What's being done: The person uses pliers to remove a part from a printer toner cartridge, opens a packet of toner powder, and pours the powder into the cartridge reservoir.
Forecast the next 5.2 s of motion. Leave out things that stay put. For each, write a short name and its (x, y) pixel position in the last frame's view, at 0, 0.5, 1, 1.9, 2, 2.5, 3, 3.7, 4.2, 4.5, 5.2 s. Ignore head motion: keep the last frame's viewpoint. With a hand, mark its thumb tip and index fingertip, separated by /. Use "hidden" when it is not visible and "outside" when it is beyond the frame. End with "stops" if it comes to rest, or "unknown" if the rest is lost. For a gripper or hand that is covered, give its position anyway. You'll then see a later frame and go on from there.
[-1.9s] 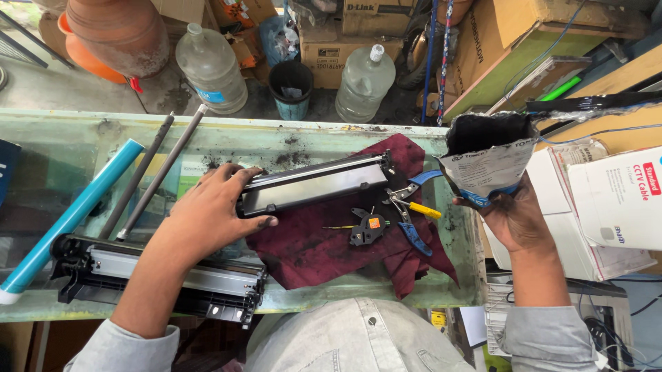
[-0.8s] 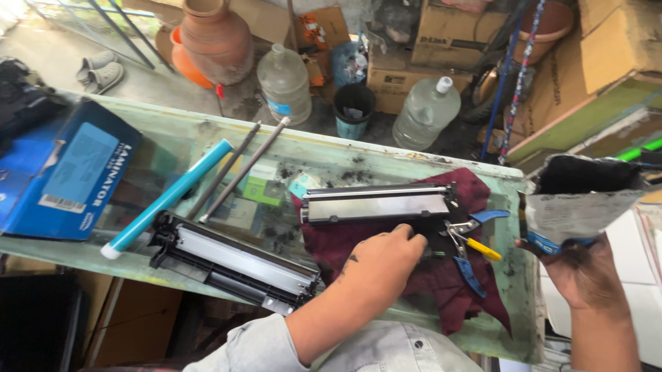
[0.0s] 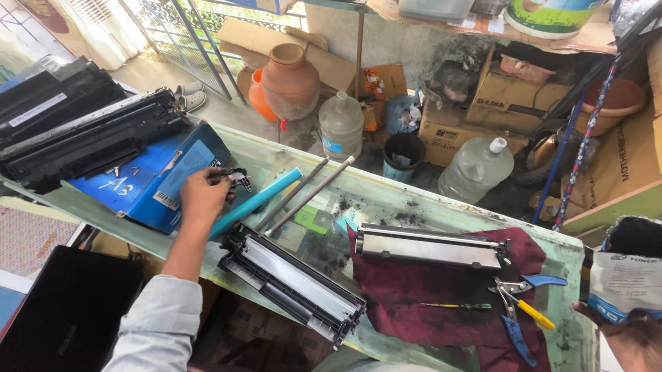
open toner powder packet: (629, 274) (643, 261) outside outside outside outside outside outside outside outside outside
blue-handled pliers: (513, 297) (513, 297) (513, 297) (508, 292) (510, 291) (501, 286) (499, 289) (533, 291) (334, 193) (321, 194) (332, 211)
left hand: (232, 176)/(230, 171) (227, 180)/(211, 180) (364, 233)/(357, 199) (497, 292)/(499, 284) (494, 289)/(500, 280) (466, 306)/(508, 298) (474, 311)/(492, 300) (503, 299)/(518, 293) (334, 200)/(329, 183) (325, 206)/(318, 190) (465, 290)/(485, 285)
right hand: (651, 295)/(619, 275) (653, 288)/(635, 270) (660, 317)/(650, 270) outside outside outside outside outside outside outside outside

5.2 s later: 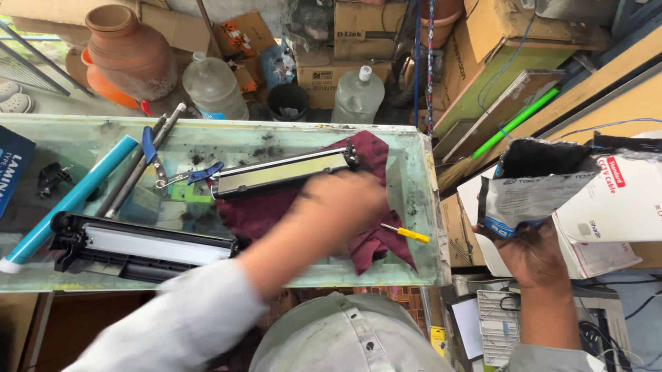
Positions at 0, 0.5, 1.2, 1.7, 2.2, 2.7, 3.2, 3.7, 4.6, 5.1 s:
open toner powder packet: (533, 192) (552, 205) (538, 196) (526, 191) (531, 186) (529, 190) (525, 197) (526, 215) (516, 204) (484, 195)
black cartridge toner reservoir: (284, 173) (284, 173) (284, 173) (284, 173) (284, 173) (284, 173) (294, 177) (311, 175) (328, 193) (319, 203)
yellow-handled screwdriver: (411, 234) (439, 211) hidden hidden (171, 176) (177, 192) hidden hidden (184, 219) (184, 219)
thin green-handled screwdriver: (323, 217) (323, 217) (331, 203) (325, 185) (158, 208) (159, 208) stops
left hand: (347, 218)/(362, 207) (420, 236)/(431, 223) (338, 205)/(335, 201) (310, 189)/(314, 184) (172, 183)/(164, 178) (180, 199)/(172, 192) (278, 202)/(274, 165) (291, 199)/(290, 167) (329, 225)/(324, 158) (289, 243)/(277, 186)
right hand: (524, 228)/(521, 185) (543, 240)/(534, 199) (526, 237)/(519, 190) (532, 213)/(513, 190) (519, 226)/(509, 186) (515, 227)/(503, 185) (525, 220)/(510, 186) (523, 245)/(517, 208) (511, 237)/(507, 195) (494, 222)/(491, 178)

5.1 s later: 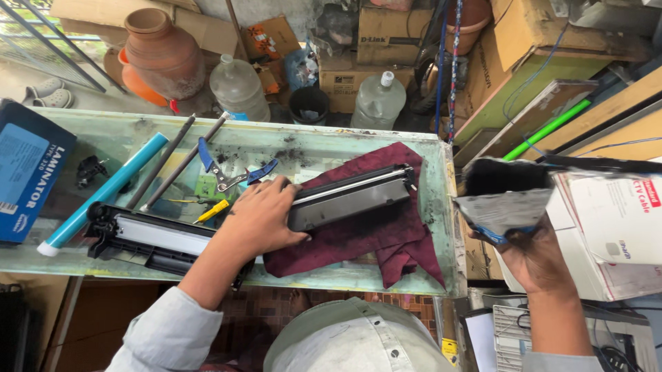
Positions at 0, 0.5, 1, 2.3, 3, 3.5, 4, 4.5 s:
open toner powder packet: (504, 203) (473, 179) (468, 170) (474, 162) (474, 162) (477, 157) stops
right hand: (513, 229)/(511, 186) (498, 206)/(501, 161) (493, 188)/(502, 154) (494, 178)/(504, 141) (497, 175)/(503, 136) (497, 170)/(503, 131) (500, 169)/(506, 131) (503, 167)/(510, 129)

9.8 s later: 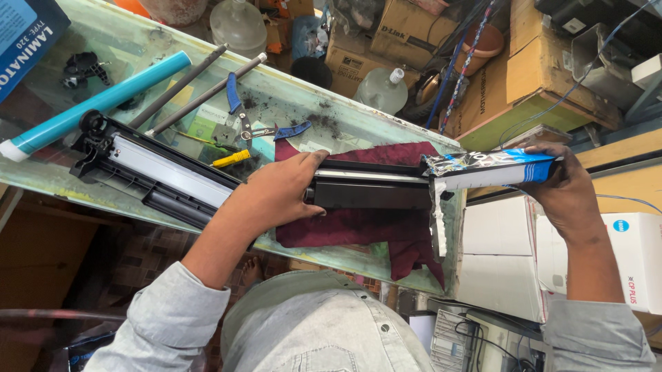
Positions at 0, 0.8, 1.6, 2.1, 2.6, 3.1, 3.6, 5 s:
open toner powder packet: (492, 169) (488, 170) (485, 168) (485, 167) (483, 166) (481, 165) (480, 164) (473, 161)
right hand: (513, 182)/(530, 152) (509, 182)/(526, 153) (507, 182)/(524, 150) (508, 181)/(524, 149) (505, 180)/(522, 147) (504, 178)/(522, 144) (502, 177)/(520, 143) (496, 174)/(513, 142)

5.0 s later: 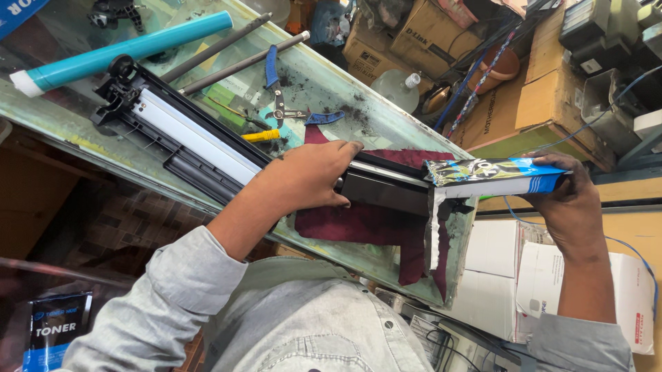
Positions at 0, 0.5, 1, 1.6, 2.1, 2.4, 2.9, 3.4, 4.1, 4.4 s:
open toner powder packet: (496, 177) (496, 176) (495, 176) (493, 176) (492, 175) (490, 174) (489, 172) (487, 170) (483, 169) (481, 168)
right hand: (516, 193)/(539, 165) (517, 191)/(540, 162) (517, 191)/(539, 161) (515, 191)/(538, 161) (515, 191)/(536, 159) (512, 190)/(535, 157) (512, 188)/(536, 156) (511, 184)/(531, 154) (508, 184)/(528, 151) (506, 184)/(526, 150)

